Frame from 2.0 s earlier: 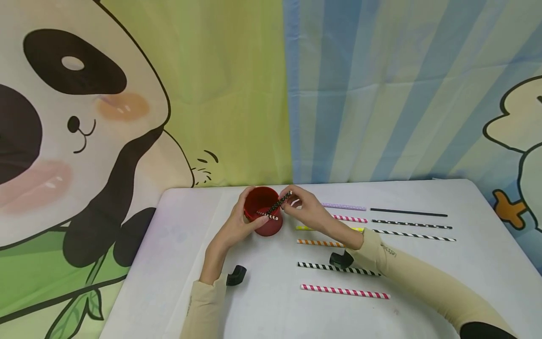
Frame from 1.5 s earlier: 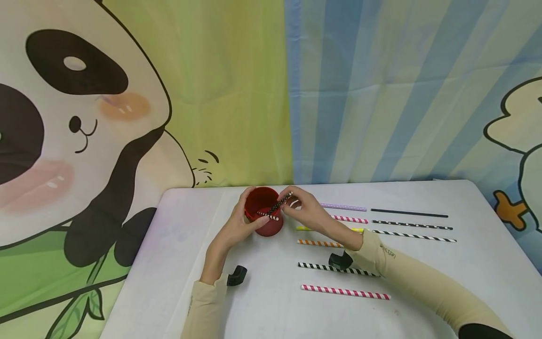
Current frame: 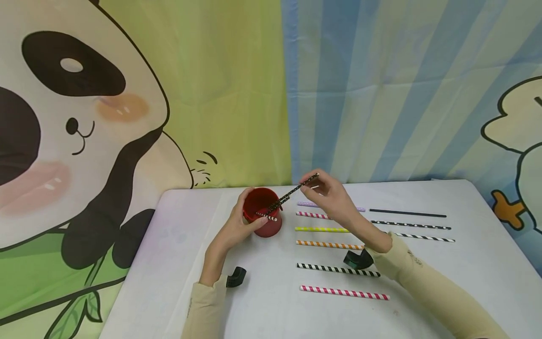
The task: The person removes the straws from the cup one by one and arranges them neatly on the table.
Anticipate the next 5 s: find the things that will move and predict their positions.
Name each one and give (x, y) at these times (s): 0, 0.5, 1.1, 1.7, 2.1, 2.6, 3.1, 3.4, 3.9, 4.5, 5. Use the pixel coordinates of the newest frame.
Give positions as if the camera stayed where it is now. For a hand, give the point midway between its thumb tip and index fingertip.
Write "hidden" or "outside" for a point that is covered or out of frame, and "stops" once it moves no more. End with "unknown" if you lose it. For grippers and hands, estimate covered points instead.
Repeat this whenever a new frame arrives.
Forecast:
black straw with small white pattern: (294, 190) (309, 184) (332, 184) (340, 206) (348, 221) (360, 226) (384, 233) (400, 240) (419, 250) stops
right hand: (299, 187) (317, 180) (333, 181) (329, 206) (330, 220) (342, 227) (366, 234) (379, 239) (397, 250) stops

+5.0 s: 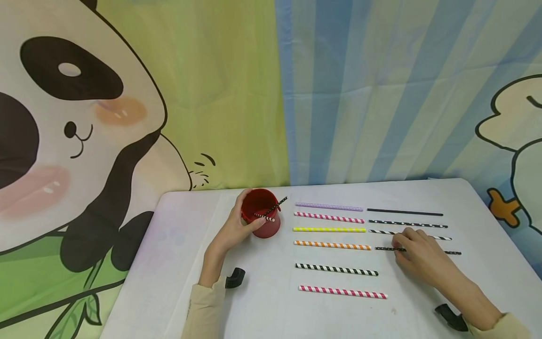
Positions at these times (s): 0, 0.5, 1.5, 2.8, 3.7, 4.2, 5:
right hand: (396, 252) (397, 252) (389, 242) (317, 216) (281, 210) (273, 208) (277, 207)

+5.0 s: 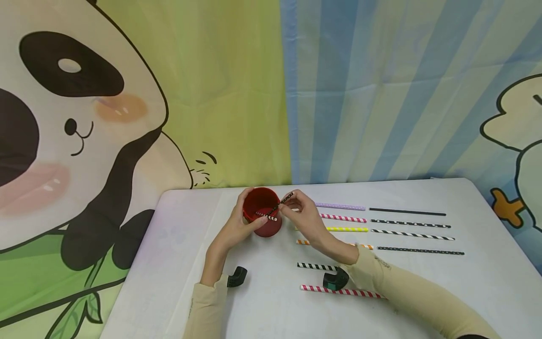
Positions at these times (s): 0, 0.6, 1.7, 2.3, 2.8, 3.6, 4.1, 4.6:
black straw with small white pattern: (279, 204) (293, 198) (336, 194) (345, 202) (358, 220) (378, 232) (401, 238) (419, 264)
right hand: (279, 206) (297, 197) (343, 190) (344, 206) (343, 222) (366, 233) (385, 239) (401, 266)

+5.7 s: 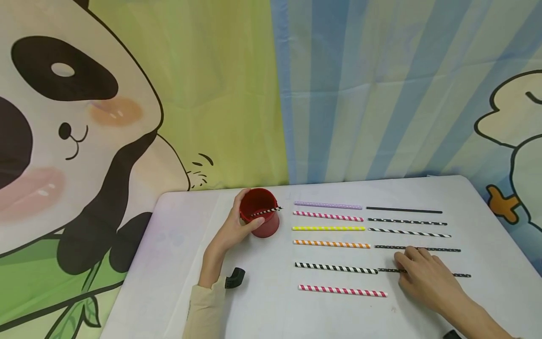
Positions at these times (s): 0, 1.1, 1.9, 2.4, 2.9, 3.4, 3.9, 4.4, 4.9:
black and white striped straw: (266, 211) (266, 211) (266, 211) (266, 211) (266, 211) (266, 211) (267, 211) (274, 209) (289, 197)
right hand: (402, 275) (400, 272) (348, 241) (321, 225) (294, 219) (277, 213) (272, 211) (278, 204) (299, 193)

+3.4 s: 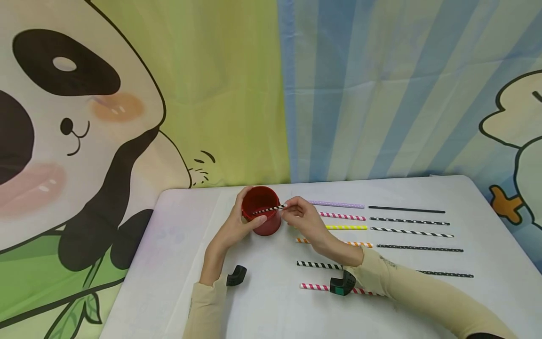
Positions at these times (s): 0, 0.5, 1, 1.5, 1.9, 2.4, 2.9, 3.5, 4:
black and white striped straw: (268, 209) (269, 209) (276, 207) (292, 196) (326, 192) (339, 218) (355, 247) (404, 263) (435, 282)
right hand: (280, 212) (274, 209) (280, 203) (302, 192) (328, 186) (325, 219) (333, 248) (379, 266) (405, 287)

